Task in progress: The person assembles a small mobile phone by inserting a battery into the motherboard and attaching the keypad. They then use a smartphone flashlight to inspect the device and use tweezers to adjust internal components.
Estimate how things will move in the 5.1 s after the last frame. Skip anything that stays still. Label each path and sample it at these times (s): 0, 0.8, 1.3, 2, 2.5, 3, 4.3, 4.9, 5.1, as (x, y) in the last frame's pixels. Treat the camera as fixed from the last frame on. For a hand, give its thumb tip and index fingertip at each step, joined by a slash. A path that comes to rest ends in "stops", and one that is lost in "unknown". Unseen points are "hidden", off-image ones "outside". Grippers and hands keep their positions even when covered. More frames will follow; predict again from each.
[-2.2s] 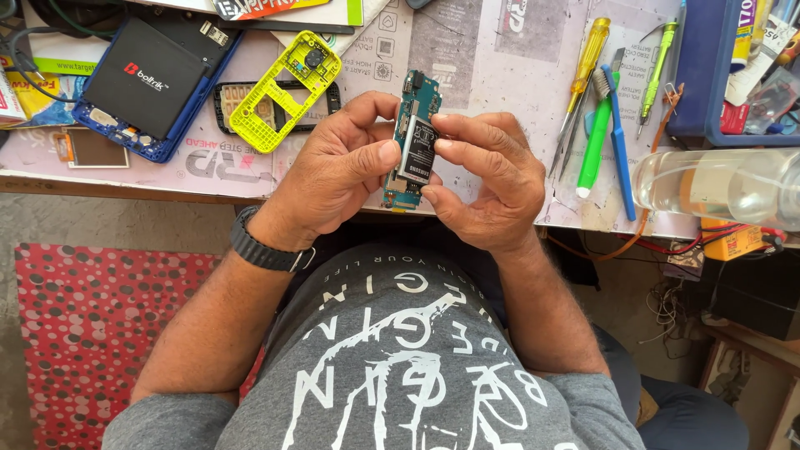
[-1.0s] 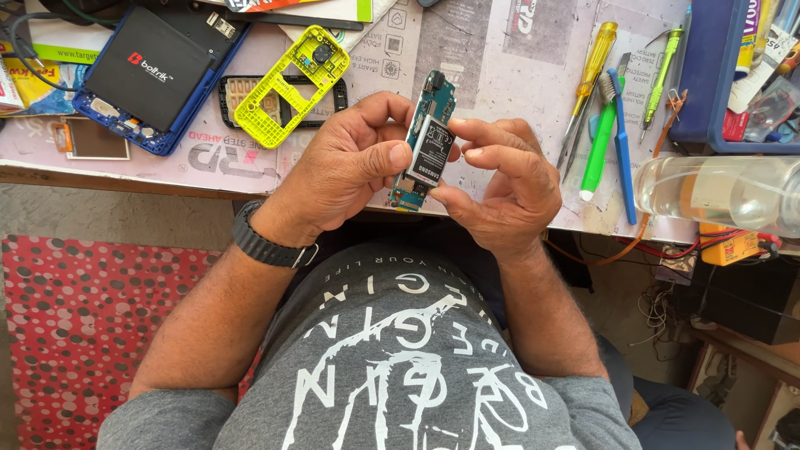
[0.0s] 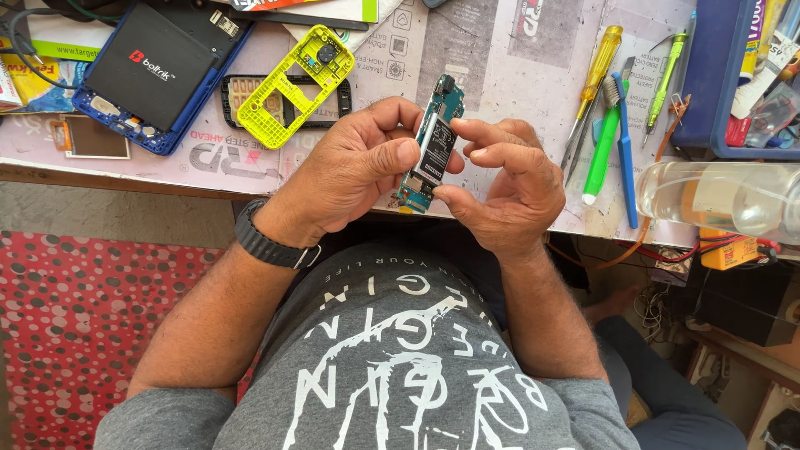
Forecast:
small phone motherboard with screen and battery: (430, 144) (428, 144) (429, 144) (432, 140) (449, 132) (536, 118) (426, 77) (430, 91) (432, 93)
left hand: (406, 147)/(438, 129) (406, 147)/(435, 130) (419, 153)/(436, 131) (414, 140)/(437, 129) (437, 144)/(442, 123) (509, 143)/(514, 123) (425, 105)/(382, 114) (426, 119)/(388, 115) (428, 119)/(391, 114)
right hand: (433, 197)/(477, 153) (430, 198)/(475, 156) (430, 194)/(470, 155) (431, 187)/(486, 146) (448, 181)/(518, 132) (571, 176)/(569, 100) (490, 136)/(482, 96) (456, 123)/(447, 104) (456, 122)/(452, 110)

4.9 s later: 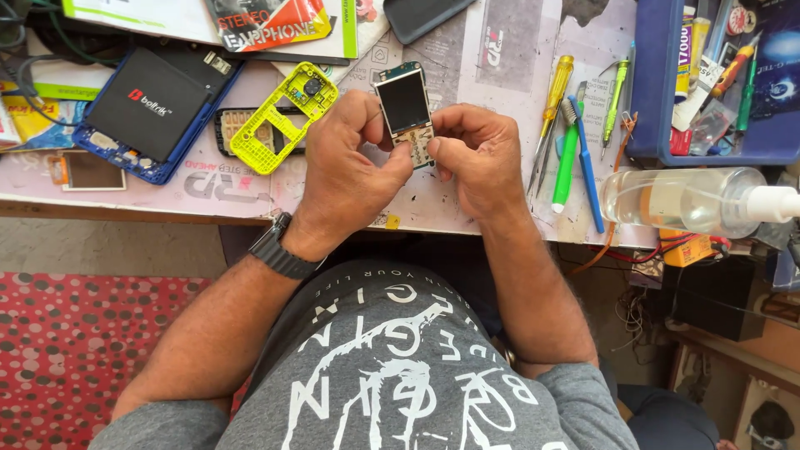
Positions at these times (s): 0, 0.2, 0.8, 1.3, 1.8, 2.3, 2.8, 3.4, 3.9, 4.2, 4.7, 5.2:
right hand: (433, 144)/(424, 127) (433, 143)/(429, 133) (434, 140)/(432, 135) (433, 140)/(430, 135) (435, 140)/(433, 135) (435, 138)/(433, 135) (435, 139)/(433, 136) (435, 139)/(433, 136) (436, 140)/(433, 137) (437, 140)/(434, 137) (440, 140)/(433, 130) (463, 118)/(446, 112)

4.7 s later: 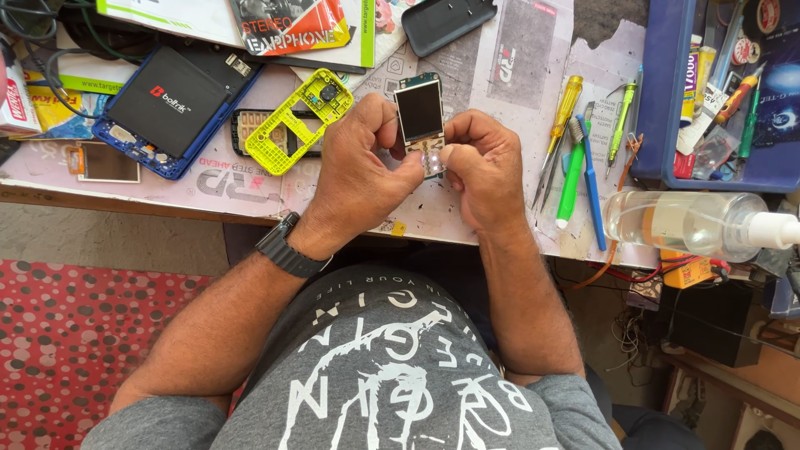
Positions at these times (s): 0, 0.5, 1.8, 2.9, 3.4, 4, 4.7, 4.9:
right hand: (448, 151)/(442, 141) (472, 132)/(455, 124) (472, 131)/(452, 129) (442, 151)/(440, 131) (439, 146)/(437, 132) (439, 146)/(437, 133) (476, 139)/(473, 124) (500, 194)/(498, 192)

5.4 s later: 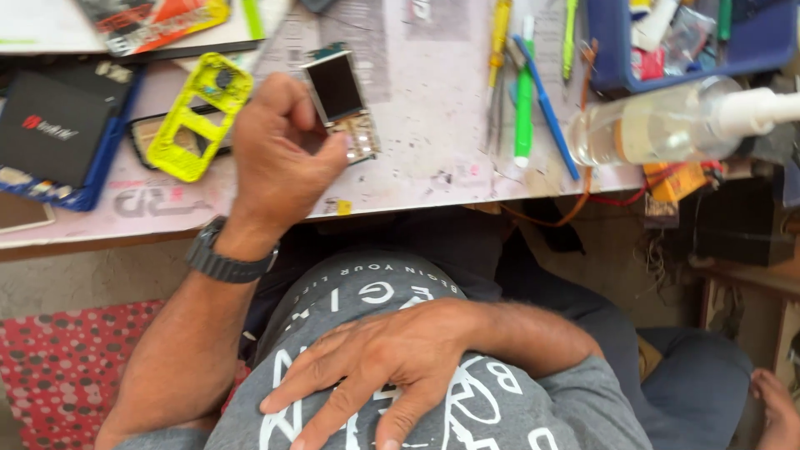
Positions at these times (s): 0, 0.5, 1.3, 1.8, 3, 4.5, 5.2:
small phone motherboard with screen and battery: (341, 104) (318, 106) (346, 102) (362, 96) (337, 115) (339, 114) (358, 117)
left hand: (341, 132)/(300, 128) (321, 131)/(277, 132) (347, 132)/(304, 126) (362, 124)/(321, 120) (332, 144)/(295, 138) (331, 142)/(297, 135) (357, 146)/(322, 137)
right hand: outside/(321, 439) (440, 387)/(401, 375) (416, 350)/(378, 328) (365, 265)/(350, 237) (388, 257)/(387, 235) (406, 287)/(404, 265) (426, 207)/(428, 192)

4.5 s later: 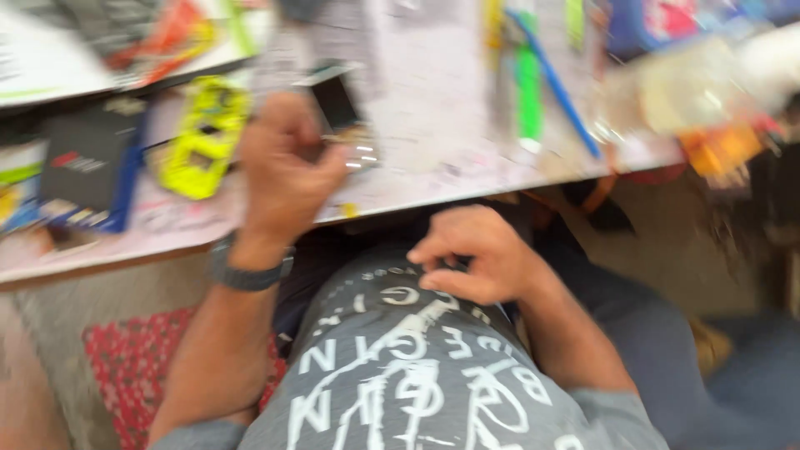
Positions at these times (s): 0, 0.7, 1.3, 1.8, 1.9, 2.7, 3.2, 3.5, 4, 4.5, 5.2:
small phone motherboard with screen and battery: (342, 116) (359, 117) (361, 117) (350, 116) (342, 117) (314, 126) (312, 126) (323, 125) (359, 120) stops
left hand: (339, 145)/(303, 142) (362, 146)/(326, 142) (363, 147)/(326, 143) (350, 144)/(311, 140) (343, 142)/(304, 143) (322, 154)/(282, 160) (323, 153)/(281, 155) (323, 151)/(285, 156) (360, 148)/(322, 142) stops
right hand: (423, 284)/(418, 262) (436, 201)/(437, 186) (427, 199)/(429, 186) (405, 210)/(409, 197) (403, 212)/(407, 199) (384, 219)/(386, 200) (379, 221)/(381, 204) (389, 220)/(392, 203) (412, 208)/(416, 194) stops

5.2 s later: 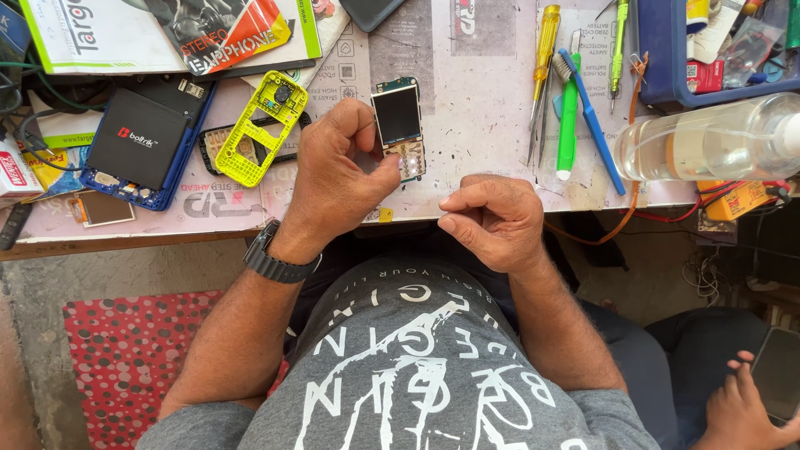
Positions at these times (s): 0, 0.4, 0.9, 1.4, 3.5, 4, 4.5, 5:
small phone motherboard with screen and battery: (399, 129) (400, 128) (400, 128) (398, 129) (406, 122) (397, 126) (399, 126) (375, 135)
left hand: (398, 158)/(367, 150) (398, 158)/(371, 148) (397, 158)/(367, 149) (395, 157)/(366, 151) (401, 149)/(361, 145) (393, 146)/(359, 143) (394, 151)/(362, 145) (373, 163)/(339, 156)

